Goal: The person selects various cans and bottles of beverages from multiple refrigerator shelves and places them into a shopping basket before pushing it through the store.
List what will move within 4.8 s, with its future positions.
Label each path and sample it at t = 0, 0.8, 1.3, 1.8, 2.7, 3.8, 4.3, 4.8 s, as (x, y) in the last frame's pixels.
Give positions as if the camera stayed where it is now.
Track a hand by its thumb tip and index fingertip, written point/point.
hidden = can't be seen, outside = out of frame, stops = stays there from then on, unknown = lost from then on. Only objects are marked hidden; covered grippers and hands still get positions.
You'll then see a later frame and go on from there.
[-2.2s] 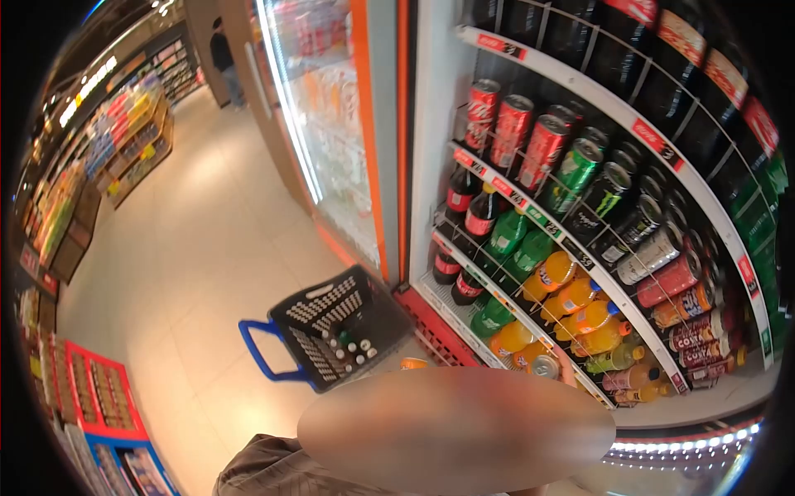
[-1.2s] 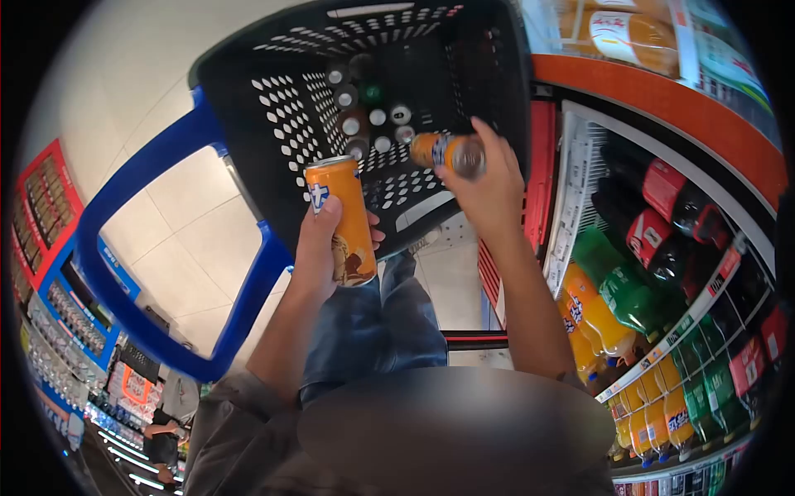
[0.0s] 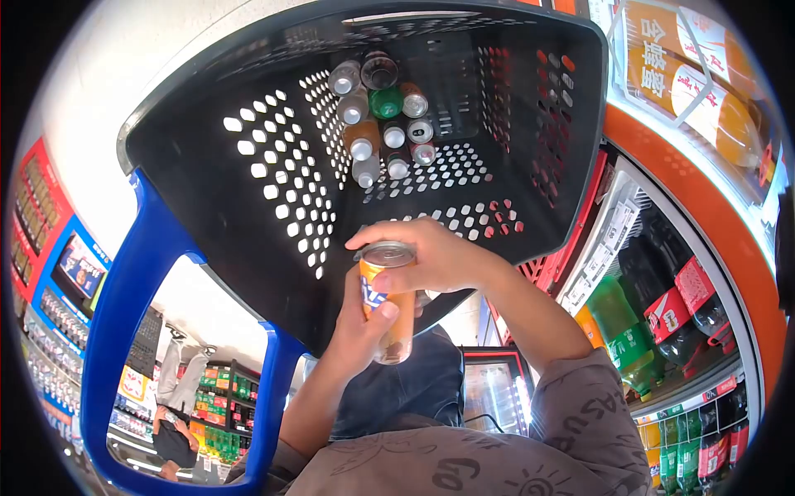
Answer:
orange Fanta can: (389, 301) (408, 72) (408, 80) stops
left hand: (396, 303)/(383, 265) (398, 310)/(398, 291) (404, 337)/(401, 320) (462, 470)/(453, 467) outside outside outside outside
right hand: (379, 281)/(354, 254) (403, 84)/(409, 65) (443, 149)/(450, 124) (526, 410)/(537, 395) outside unknown

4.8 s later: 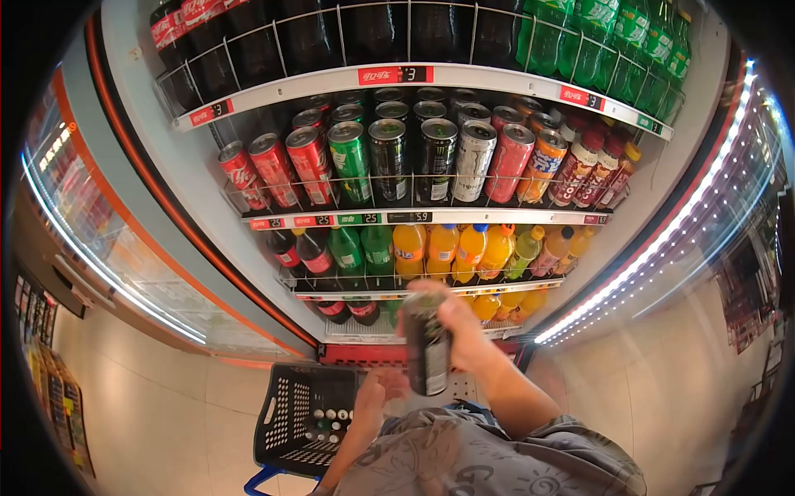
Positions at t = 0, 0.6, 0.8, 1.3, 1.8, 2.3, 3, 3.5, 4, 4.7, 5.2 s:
black Monster can: (427, 343) (348, 408) (342, 412) (343, 413) (359, 404) (368, 412) (363, 436) (333, 427) (327, 446) (326, 446) (315, 422)
black Monster can: (436, 160) (436, 160) (431, 160) (454, 151) (497, 309) (492, 322) (375, 369) (306, 391) (306, 400) (307, 411) (307, 411)
left hand: (375, 382)/(394, 373) (325, 415)/(360, 398) (317, 418)/(350, 402) (319, 418)/(350, 403) (339, 408)/(371, 395) (348, 418)/(379, 402) (341, 441)/(362, 432) (318, 428)/(326, 426) (307, 445)/(328, 443) (308, 444)/(327, 442) (326, 436)/(328, 440)
right hand: (443, 305)/(412, 287) (440, 158)/(454, 120) (425, 151)/(442, 110) (452, 153)/(487, 103) (532, 255)/(483, 243) (531, 267)/(478, 254) (375, 377)/(364, 346) (312, 398)/(298, 383) (306, 406)/(305, 394) (301, 424)/(305, 423) (305, 422)/(302, 419)

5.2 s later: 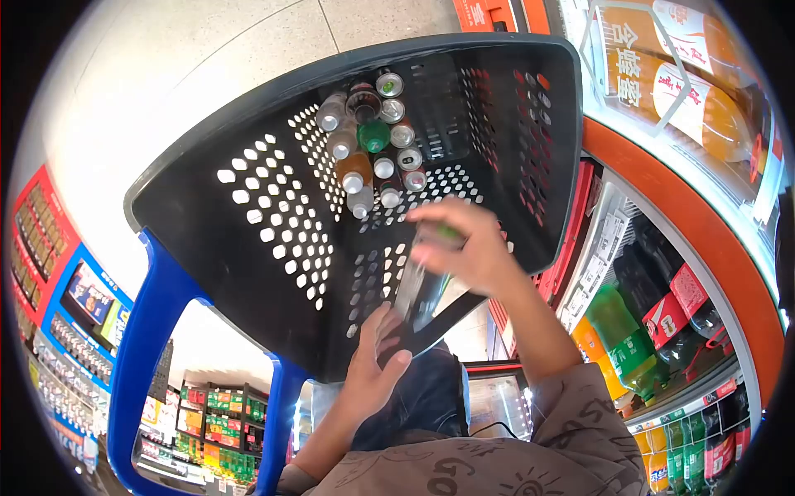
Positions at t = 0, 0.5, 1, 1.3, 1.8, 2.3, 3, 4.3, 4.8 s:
black Monster can: (426, 273) (438, 161) (436, 173) (432, 182) stops
left hand: (408, 351)/(383, 306) (405, 349)/(404, 327) (408, 356)/(408, 339) (423, 409)/(421, 419) outside unknown
right hand: (414, 256)/(413, 218) (437, 172)/(445, 154) (439, 181)/(442, 163) (457, 277)/(463, 254) (517, 462)/(530, 446) (564, 489)/(575, 481) outside/(583, 487) unknown

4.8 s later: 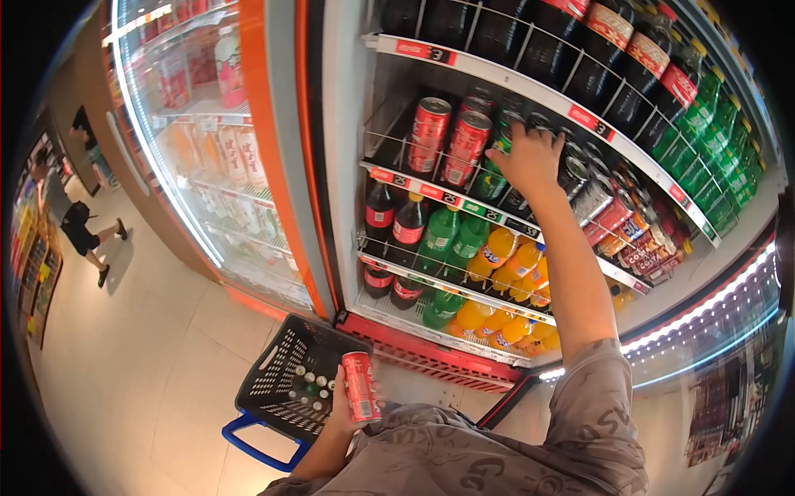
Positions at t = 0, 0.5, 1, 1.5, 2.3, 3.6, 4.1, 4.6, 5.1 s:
red Coca-Cola can: (360, 387) (358, 379) (390, 380) (383, 389) (399, 387) (419, 427) (342, 408) (296, 393) (289, 392)
green Sprite can: (498, 155) (538, 212) (453, 357) (470, 358) (479, 364) (439, 380) (358, 367) (328, 365) (333, 373)
left hand: (338, 367)/(372, 367) (333, 358)/(369, 357) (374, 357)/(407, 363) (367, 367)/(401, 371) (382, 364)/(414, 370) (393, 411)/(424, 413) (330, 403)/(356, 401) (304, 406)/(323, 399) (305, 412)/(322, 404)
right hand: (496, 153)/(517, 128) (547, 209)/(587, 174) (473, 327)/(446, 331) (496, 321)/(460, 321) (501, 332)/(475, 328) (437, 391)/(441, 360) (360, 377)/(353, 353) (329, 368)/(325, 357) (331, 375)/(330, 367)

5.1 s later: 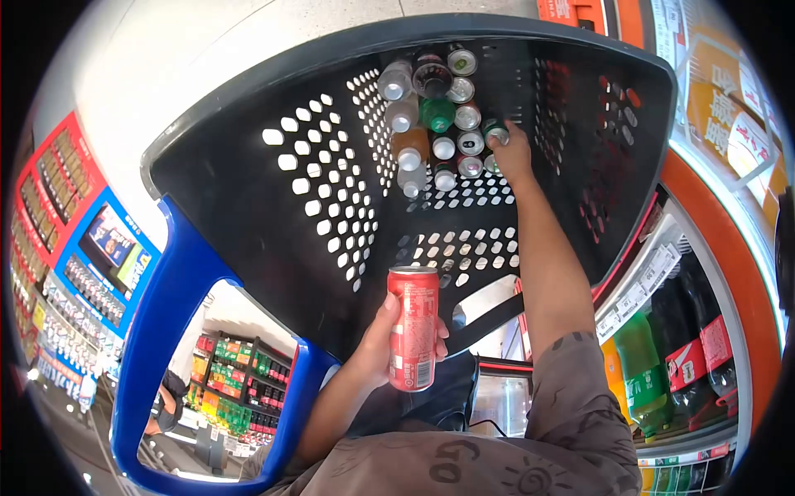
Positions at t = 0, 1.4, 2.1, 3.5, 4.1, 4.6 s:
red Coca-Cola can: (412, 329) (494, 107) (594, 261) hidden hidden hidden
left hand: (381, 291)/(435, 302) (391, 306)/(407, 311) (401, 455)/(407, 458) outside outside outside
right hand: (491, 137)/(507, 121) (489, 109)/(501, 95) (528, 408)/(530, 396) outside outside outside

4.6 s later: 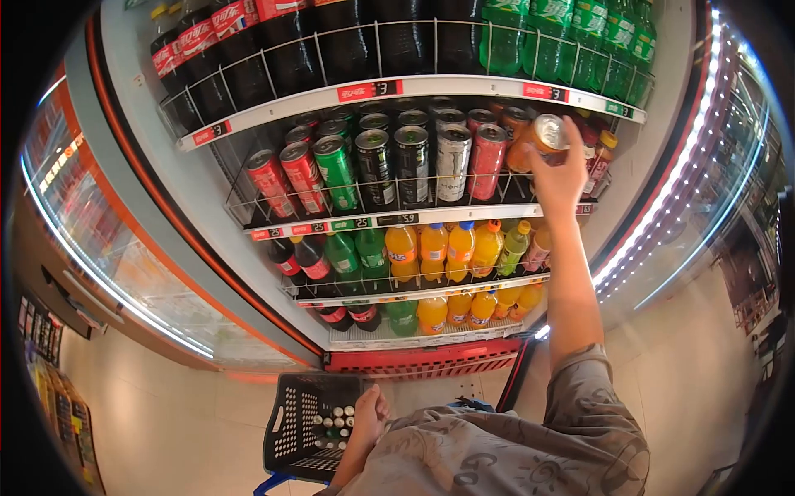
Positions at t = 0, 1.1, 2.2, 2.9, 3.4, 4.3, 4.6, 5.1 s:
orange Fanta can: (537, 143) (436, 346) (384, 397) (374, 407) (386, 401) (363, 434) (328, 433) (329, 440)
white Monster can: (452, 162) (452, 162) (449, 164) (461, 140) (450, 303) (386, 379) (348, 390) (324, 400)
left hand: (373, 386)/(379, 400) (390, 376)/(388, 396) (378, 405)/(388, 393) (354, 415)/(379, 408) (365, 404)/(394, 401) (342, 436)/(365, 428) (311, 434)/(330, 427) (322, 444)/(340, 438)
right hand: (528, 147)/(564, 119) (439, 319)/(414, 306) (442, 163)/(460, 124) (443, 147)/(467, 95) (453, 263)/(426, 266) (347, 361)/(334, 361) (304, 381)/(307, 378) (316, 405)/(308, 395)

